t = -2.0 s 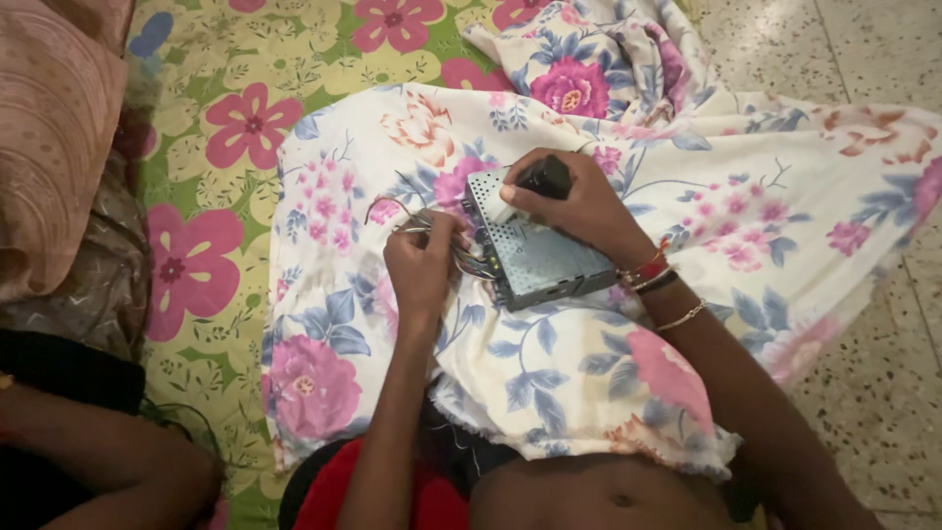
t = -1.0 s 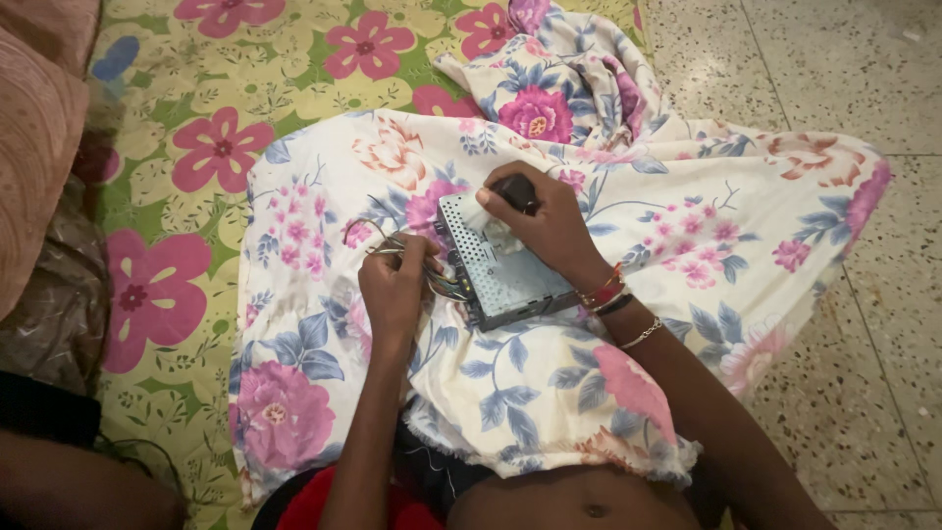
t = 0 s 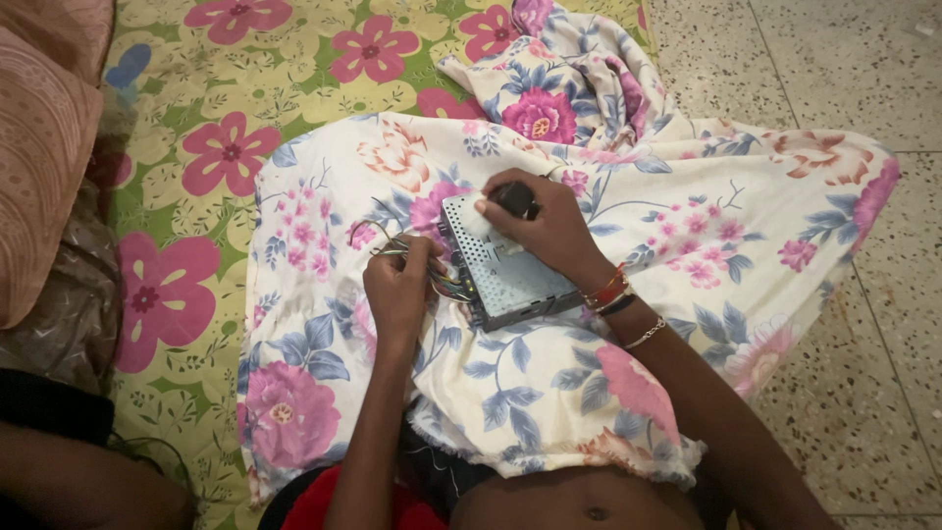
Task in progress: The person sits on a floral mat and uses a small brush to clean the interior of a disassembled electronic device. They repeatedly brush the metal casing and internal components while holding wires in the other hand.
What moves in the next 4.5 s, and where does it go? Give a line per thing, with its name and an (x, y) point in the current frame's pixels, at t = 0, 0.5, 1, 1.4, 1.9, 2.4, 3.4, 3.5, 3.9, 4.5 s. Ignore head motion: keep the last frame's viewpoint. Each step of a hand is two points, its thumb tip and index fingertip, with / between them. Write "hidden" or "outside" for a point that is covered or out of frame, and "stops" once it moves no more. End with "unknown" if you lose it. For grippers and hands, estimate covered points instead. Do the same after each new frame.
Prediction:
right hand: (483, 207)/(489, 196) (473, 233)/(476, 211) (477, 228)/(483, 221) (479, 225)/(483, 219) (476, 222)/(483, 198) (478, 223)/(484, 207) (471, 228)/(476, 202) (478, 218)/(486, 194) (477, 218)/(483, 190) (471, 237)/(474, 213)

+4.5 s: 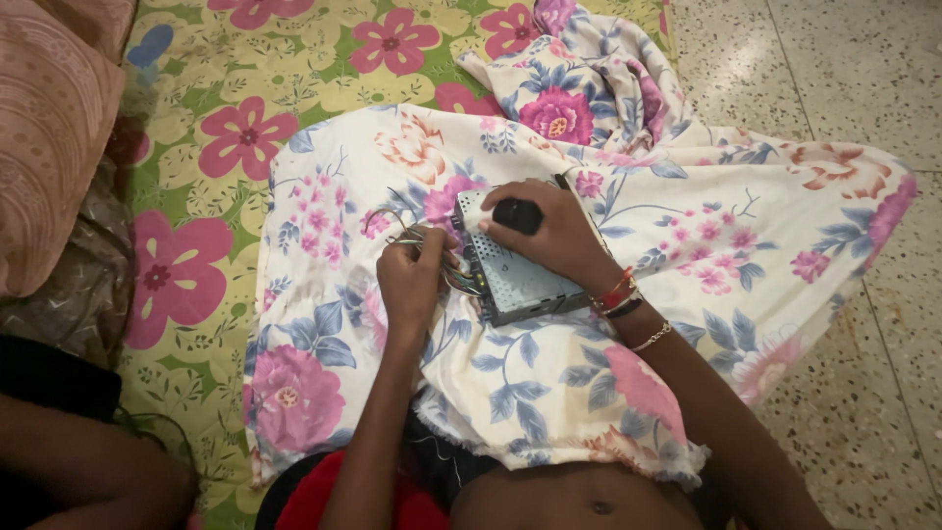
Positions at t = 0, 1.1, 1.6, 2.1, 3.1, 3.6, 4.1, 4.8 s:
small brush with black handle and white bristles: (506, 216) (522, 216) (507, 223) (507, 215) (510, 209) (497, 207) (507, 189) (532, 169)
right hand: (485, 230)/(489, 206) (492, 223)/(499, 204) (485, 237)/(489, 216) (488, 232)/(491, 205) (487, 226)/(491, 197) (485, 232)/(476, 196) (496, 209)/(502, 167) (523, 178)/(540, 136)

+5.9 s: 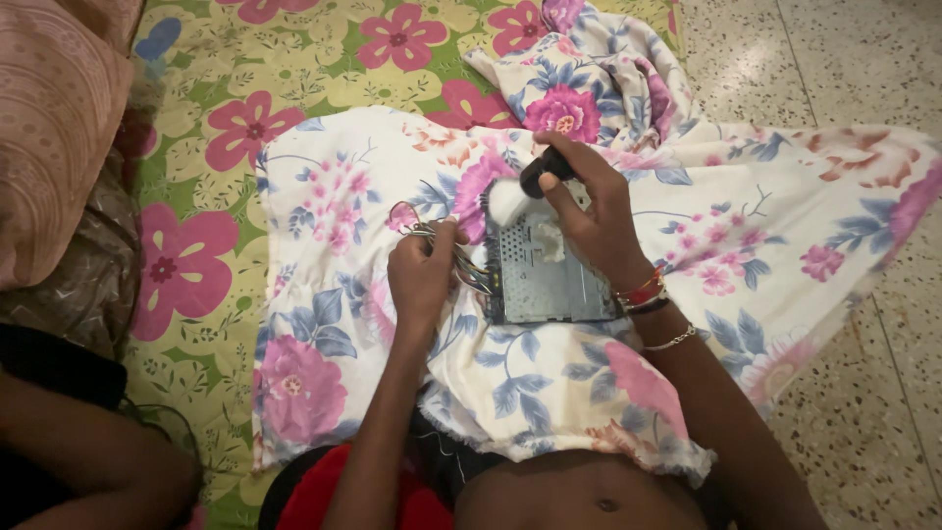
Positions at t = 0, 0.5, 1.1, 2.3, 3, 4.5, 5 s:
small brush with black handle and white bristles: (531, 183) (563, 163) (552, 172) (556, 177) (564, 169) (566, 193) (557, 194)
right hand: (542, 177)/(542, 137) (571, 164)/(586, 117) (563, 183)/(569, 145) (574, 167)/(578, 150) (581, 172)/(590, 147) (587, 173)/(584, 167) (573, 184)/(575, 166)

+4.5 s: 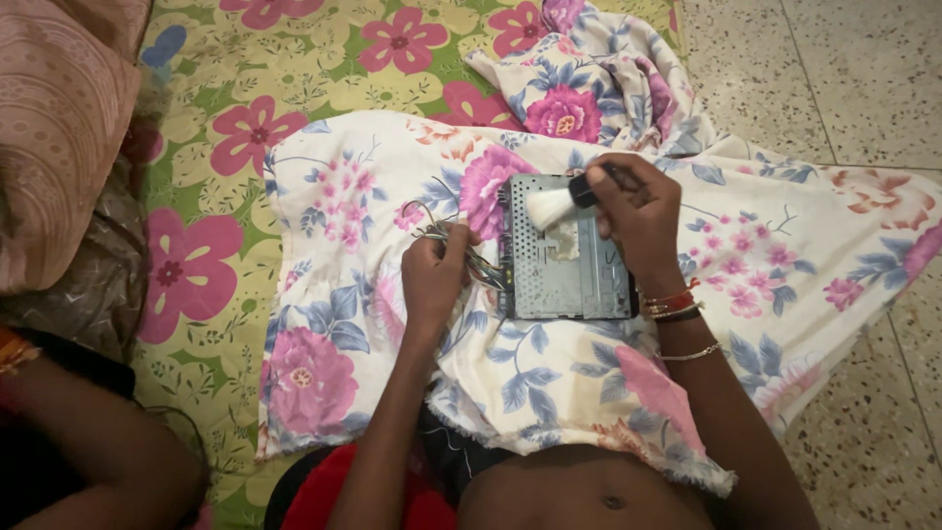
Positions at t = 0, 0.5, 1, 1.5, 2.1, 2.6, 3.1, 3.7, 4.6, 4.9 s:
small brush with black handle and white bristles: (573, 194) (563, 195) (565, 188) (562, 189) (571, 188) (564, 200) (572, 186) (547, 209) (575, 197) (567, 275)
right hand: (594, 174)/(590, 169) (579, 185)/(581, 167) (572, 193)/(575, 172) (568, 190)/(573, 174) (583, 181)/(580, 172) (568, 192)/(563, 184) (575, 180)/(572, 175) (530, 221)/(534, 206) (548, 201)/(561, 184) (570, 285)/(559, 280)

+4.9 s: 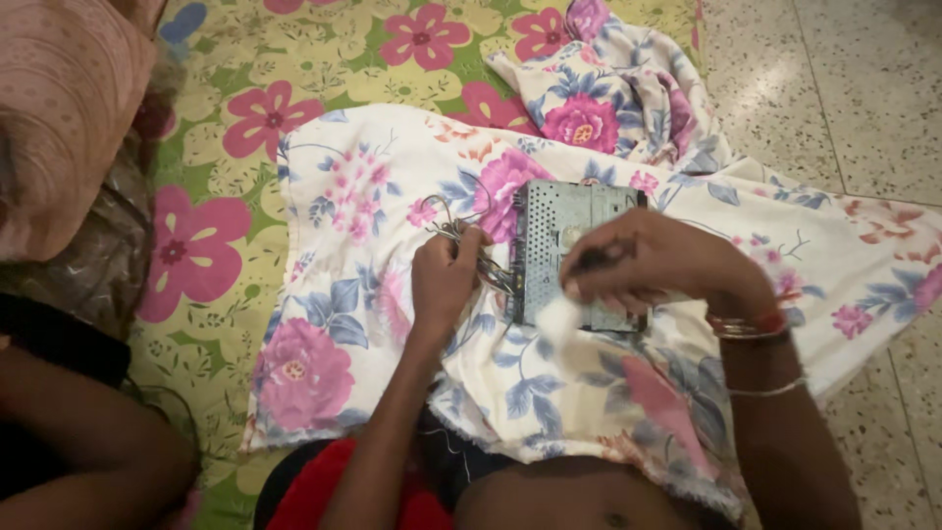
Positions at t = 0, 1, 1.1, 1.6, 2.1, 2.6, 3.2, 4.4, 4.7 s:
small brush with black handle and white bristles: (578, 284) (574, 283) (613, 223) (663, 208) (624, 228) (633, 169) (578, 176) (582, 162) (557, 331)
left hand: (474, 228)/(487, 247) (467, 228)/(486, 242) (463, 229)/(483, 244) (456, 222)/(480, 227) (421, 214)/(451, 230) (432, 223)/(454, 241) stops
right hand: (580, 294)/(569, 288) (575, 290)/(566, 280) (611, 226)/(614, 210) (673, 211)/(670, 192) (627, 238)/(625, 222) (615, 177)/(624, 149) (576, 189)/(577, 173) (570, 181)/(580, 144) (563, 354)/(547, 327)

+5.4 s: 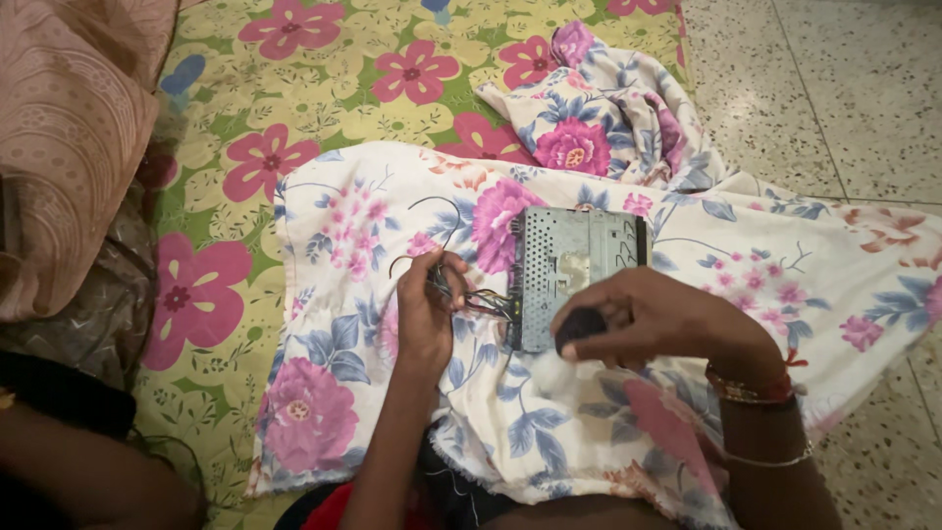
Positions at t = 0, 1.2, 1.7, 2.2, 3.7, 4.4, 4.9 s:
small brush with black handle and white bristles: (573, 343) (565, 266) (648, 301) (629, 299) (630, 219) (604, 277) (603, 298)
right hand: (571, 355)/(555, 340) (562, 294)/(558, 261) (637, 303)/(637, 290) (617, 299)/(622, 284) (612, 229)/(630, 200) (593, 282)/(602, 270) (593, 286)/(593, 292)

